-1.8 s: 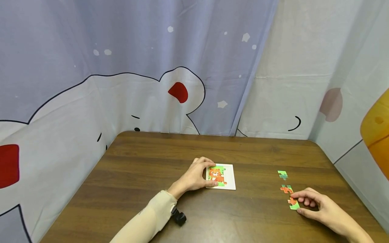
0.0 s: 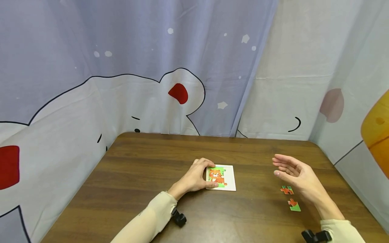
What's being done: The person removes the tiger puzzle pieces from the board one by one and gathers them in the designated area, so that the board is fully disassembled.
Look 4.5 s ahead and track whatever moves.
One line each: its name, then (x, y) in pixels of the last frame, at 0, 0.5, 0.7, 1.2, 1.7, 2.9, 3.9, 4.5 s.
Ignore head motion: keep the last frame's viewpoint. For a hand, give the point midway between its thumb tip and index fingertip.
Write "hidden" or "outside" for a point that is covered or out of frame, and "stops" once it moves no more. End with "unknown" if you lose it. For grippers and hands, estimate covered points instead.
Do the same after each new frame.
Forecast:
right hand: (271, 164) (243, 157) (235, 157) (224, 162) (221, 167) (221, 171) stops

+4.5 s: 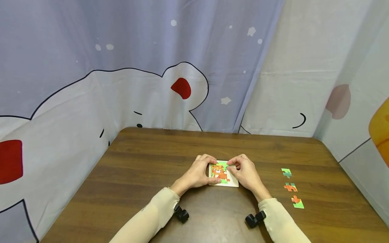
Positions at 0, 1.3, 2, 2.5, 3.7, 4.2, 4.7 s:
green puzzle piece with orange tiger ear: (223, 165) (226, 162) (256, 149) (270, 153) (266, 169) stops
right hand: (226, 166) (229, 162) (259, 150) (272, 153) (268, 168) stops

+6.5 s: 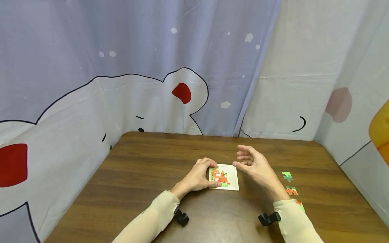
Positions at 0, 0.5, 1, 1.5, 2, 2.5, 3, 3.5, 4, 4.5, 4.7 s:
right hand: (233, 154) (223, 166) (221, 174) (220, 176) (221, 176) (220, 177) (220, 176) (220, 176) (220, 176) (222, 173) (221, 173)

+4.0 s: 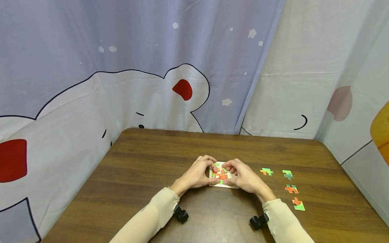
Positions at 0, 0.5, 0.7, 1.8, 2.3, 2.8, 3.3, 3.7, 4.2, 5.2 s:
orange tiger body puzzle piece: (223, 174) (223, 174) (223, 174) (245, 162) (270, 162) (274, 174) (272, 184) stops
right hand: (221, 173) (222, 171) (222, 171) (242, 160) (266, 161) (270, 171) (268, 181) (267, 183) (267, 182) (262, 165)

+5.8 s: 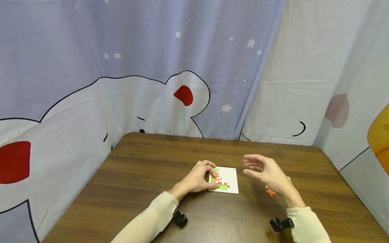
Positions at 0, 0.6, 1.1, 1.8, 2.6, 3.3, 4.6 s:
orange and green edge puzzle piece: (224, 186) (224, 186) (224, 186) (222, 186) (223, 185) (223, 185) (234, 171)
right hand: (241, 163) (226, 173) (222, 183) (222, 184) (222, 185) (222, 185) (233, 171)

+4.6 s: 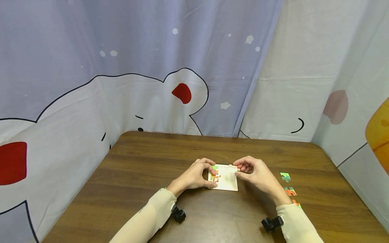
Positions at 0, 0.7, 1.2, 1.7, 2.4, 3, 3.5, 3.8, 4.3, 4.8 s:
orange and green edge puzzle piece: (233, 169) (255, 161) (270, 164) (274, 184) (272, 202) stops
right hand: (232, 169) (254, 162) (269, 165) (272, 183) (269, 200) (268, 201) (268, 195) (264, 179) (245, 159) (228, 154)

